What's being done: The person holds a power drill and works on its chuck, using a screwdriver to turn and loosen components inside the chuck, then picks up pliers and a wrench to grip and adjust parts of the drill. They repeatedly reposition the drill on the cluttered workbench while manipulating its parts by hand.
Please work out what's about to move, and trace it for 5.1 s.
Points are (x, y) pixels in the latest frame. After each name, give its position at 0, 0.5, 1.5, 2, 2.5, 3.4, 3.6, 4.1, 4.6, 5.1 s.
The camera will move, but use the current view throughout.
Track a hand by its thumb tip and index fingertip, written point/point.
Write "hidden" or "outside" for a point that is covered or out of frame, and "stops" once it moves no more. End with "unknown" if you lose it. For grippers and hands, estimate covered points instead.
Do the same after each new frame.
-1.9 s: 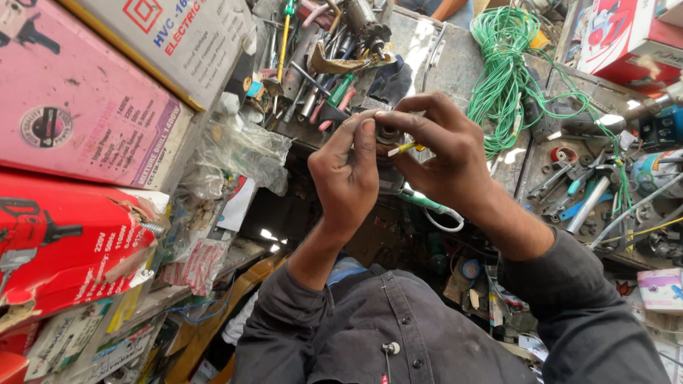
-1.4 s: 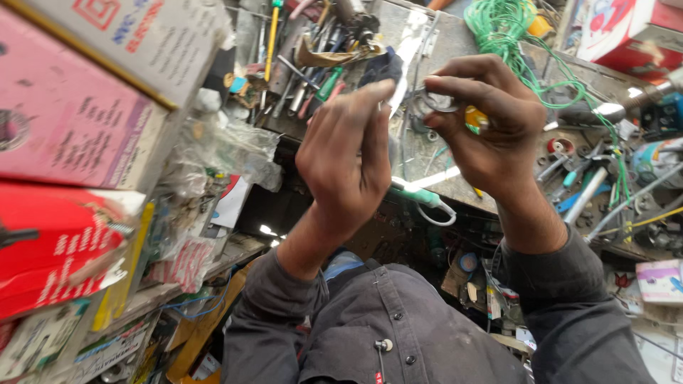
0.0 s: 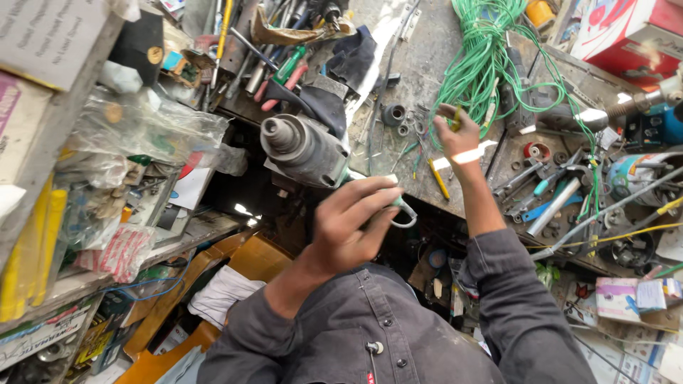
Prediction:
gray power drill with green handle: (309, 155) (301, 145) (311, 156) (306, 144) (304, 146) (293, 162) (293, 162) (293, 162) (303, 157) (293, 162)
green-handled long-nose pliers: (555, 176) (555, 176) (555, 176) (558, 176) (574, 167) (403, 182) (374, 188) (382, 188) (392, 188) (397, 152)
small yellow screwdriver: (457, 119) (444, 154) (439, 169) stops
left hand: (390, 204)/(390, 189) (305, 159)/(281, 110) (309, 146)/(276, 120) (328, 133)/(294, 111) (328, 138)/(294, 115) (368, 230)/(338, 195) (370, 220)/(354, 187) (286, 186)/(272, 153) (199, 114)/(296, 64) (237, 115)/(270, 103)
right hand: (432, 108)/(437, 94) (432, 145)/(446, 130) (542, 175)/(554, 182) (550, 160)/(567, 182) (571, 177)/(578, 189) (424, 197)/(403, 202) (400, 205)/(376, 192) (401, 215)/(374, 204) (371, 205)/(332, 208) (421, 182)/(385, 185)

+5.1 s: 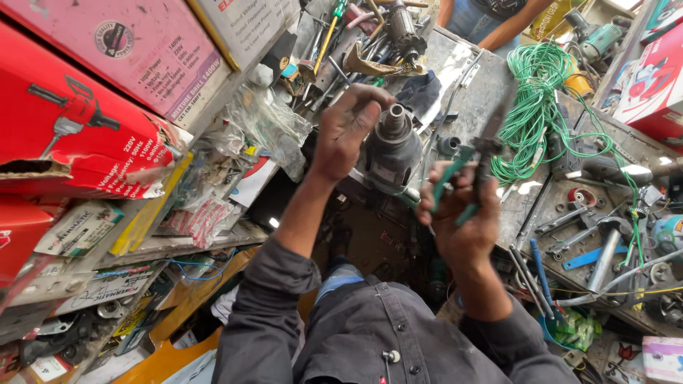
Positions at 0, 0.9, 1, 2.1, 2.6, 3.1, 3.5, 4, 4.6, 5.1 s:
gray power drill with green handle: (392, 151) (393, 153) (393, 152) (393, 150) (396, 147) (395, 145) stops
green-handled long-nose pliers: (480, 155) (497, 207) (498, 208) (485, 203) (482, 149) (547, 159) (410, 167) (417, 168) (387, 198) (381, 195)
left hand: (367, 104)/(385, 102) (375, 129)/(377, 119) (373, 128)/(374, 119) (427, 214)/(422, 202) (422, 139)/(409, 117) (423, 142)/(407, 105) (420, 143)/(404, 106) (419, 142)/(405, 110) (429, 150)/(407, 113) (428, 148)/(406, 114)
right hand: (499, 182)/(463, 184) (507, 229)/(482, 230) (507, 230)/(481, 230) (453, 206)/(459, 203) (467, 145)/(478, 139) (542, 171)/(491, 153) (452, 166)/(400, 166) (444, 166)/(393, 166) (387, 249)/(357, 217) (379, 240)/(353, 215)

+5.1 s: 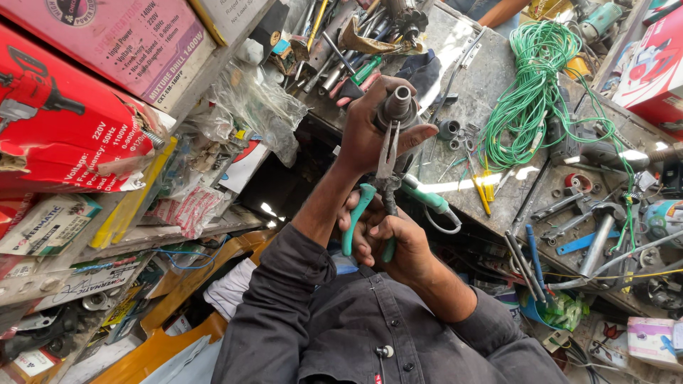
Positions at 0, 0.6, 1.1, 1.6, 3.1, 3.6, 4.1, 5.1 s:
gray power drill with green handle: (397, 126) (395, 126) (396, 125) (394, 128) (398, 131) (397, 128) (385, 134) (396, 131)
green-handled long-nose pliers: (382, 183) (406, 208) (477, 163) (498, 141) (459, 6) (430, 34) (423, 100) (423, 103)
left hand: (434, 133)/(410, 96) (431, 135)/(410, 96) (425, 121)/(411, 98) (424, 126)/(410, 97) (409, 130)/(393, 95) (409, 128)/(400, 97) (411, 129)/(398, 100) (415, 126)/(405, 100)
right hand: (381, 230)/(352, 204) (414, 248)/(388, 226) (472, 171)/(455, 169) (487, 160)/(503, 136) (479, 45)/(488, 16) (473, 79)/(448, 10) (460, 119)/(428, 40) (470, 118)/(458, 65)

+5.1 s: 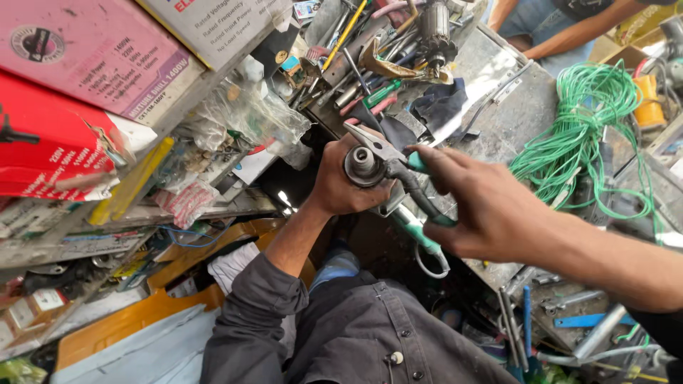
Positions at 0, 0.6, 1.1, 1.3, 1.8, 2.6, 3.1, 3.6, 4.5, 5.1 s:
gray power drill with green handle: (374, 179) (374, 175) (373, 178) (370, 170) (371, 172) (372, 174) (380, 179) (382, 172) (398, 161) (394, 166)
green-handled long-nose pliers: (397, 162) (480, 164) (419, 245) (369, 215) (360, 218) (357, 218) (494, 153) (447, 104) (444, 109) (433, 108)
left hand: (391, 179)/(385, 152) (394, 178)/(387, 150) (396, 180)/(388, 154) (393, 182)/(386, 156) (394, 182)/(388, 156) (395, 182)/(387, 155) (391, 173)/(385, 147) (394, 155)/(376, 139) (383, 147)/(372, 144) (378, 146)/(363, 136)
right hand: (445, 187)/(438, 132) (458, 214)/(464, 151) (415, 297)/(407, 250) (400, 282)/(395, 253) (371, 280)/(370, 250) (359, 257)/(351, 239) (458, 225)/(443, 179) (485, 117)/(451, 76) (470, 125)/(446, 93) (459, 133)/(444, 105)

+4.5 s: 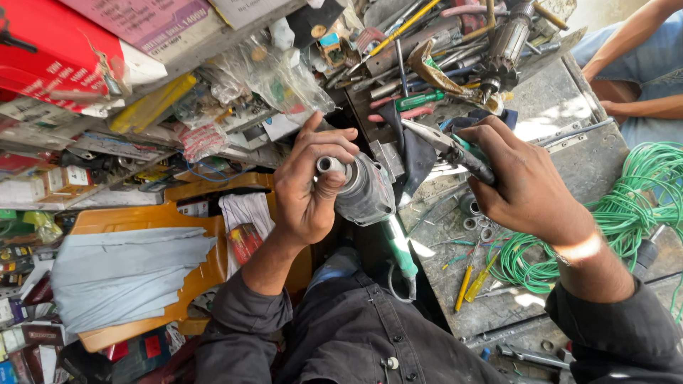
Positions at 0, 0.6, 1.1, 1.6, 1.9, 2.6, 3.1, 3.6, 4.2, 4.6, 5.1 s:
gray power drill with green handle: (361, 190) (353, 194) (353, 193) (349, 188) (355, 184) (354, 185) (355, 183) (353, 185) (350, 190) (352, 186) (330, 210)
green-handled long-nose pliers: (454, 149) (442, 144) (481, 134) (375, 191) (403, 184) (424, 178) (457, 240) (370, 259) (357, 253) (322, 207) (404, 237)
left hand: (342, 172)/(347, 161) (341, 169)/(336, 151) (342, 208)/(317, 133) (382, 216)/(346, 141) (383, 217)/(351, 143) (381, 213)/(356, 150) (381, 214)/(357, 151) (381, 217)/(353, 159) (374, 227)/(353, 161) (369, 213)/(357, 156) (334, 188)/(343, 164)
right hand: (475, 178)/(462, 134) (459, 181)/(454, 146) (518, 161)/(450, 146) (442, 170)/(391, 208) (453, 171)/(402, 205) (433, 180)/(386, 209) (492, 278)/(413, 248) (379, 265)/(346, 251) (370, 254)/(317, 226) (349, 256)/(305, 219) (409, 268)/(370, 233)

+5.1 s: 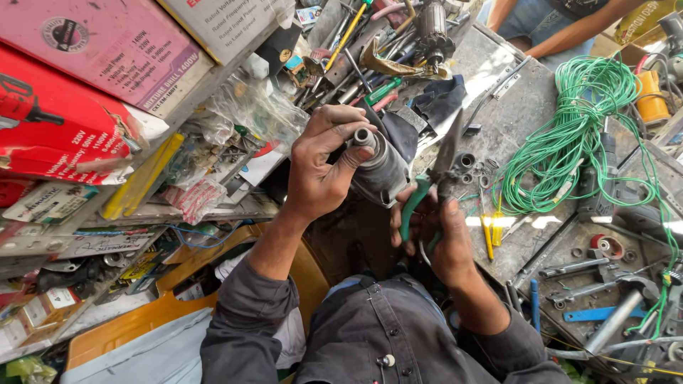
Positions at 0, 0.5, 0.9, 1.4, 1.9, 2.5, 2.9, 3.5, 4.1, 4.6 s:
green-handled long-nose pliers: (438, 181) (451, 174) (446, 165) (440, 167) (449, 174) (412, 199) (416, 200) (416, 199) (412, 209) (433, 221)
left hand: (376, 148)/(372, 127) (374, 146)/(368, 124) (372, 145)/(367, 125) (372, 146)/(368, 126) (373, 150)/(368, 128) (370, 150)/(367, 128) (368, 144)/(366, 127) (369, 148)/(368, 129) (363, 146)/(376, 144) (371, 186)/(370, 108)
right hand: (457, 201)/(404, 196) (464, 201)/(466, 165) (476, 193)/(472, 143) (469, 196)/(471, 149) (480, 198)/(482, 164) (402, 240)/(383, 215) (401, 244)/(386, 214) (398, 244)/(384, 213) (397, 255)/(383, 224) (432, 262)/(413, 219)

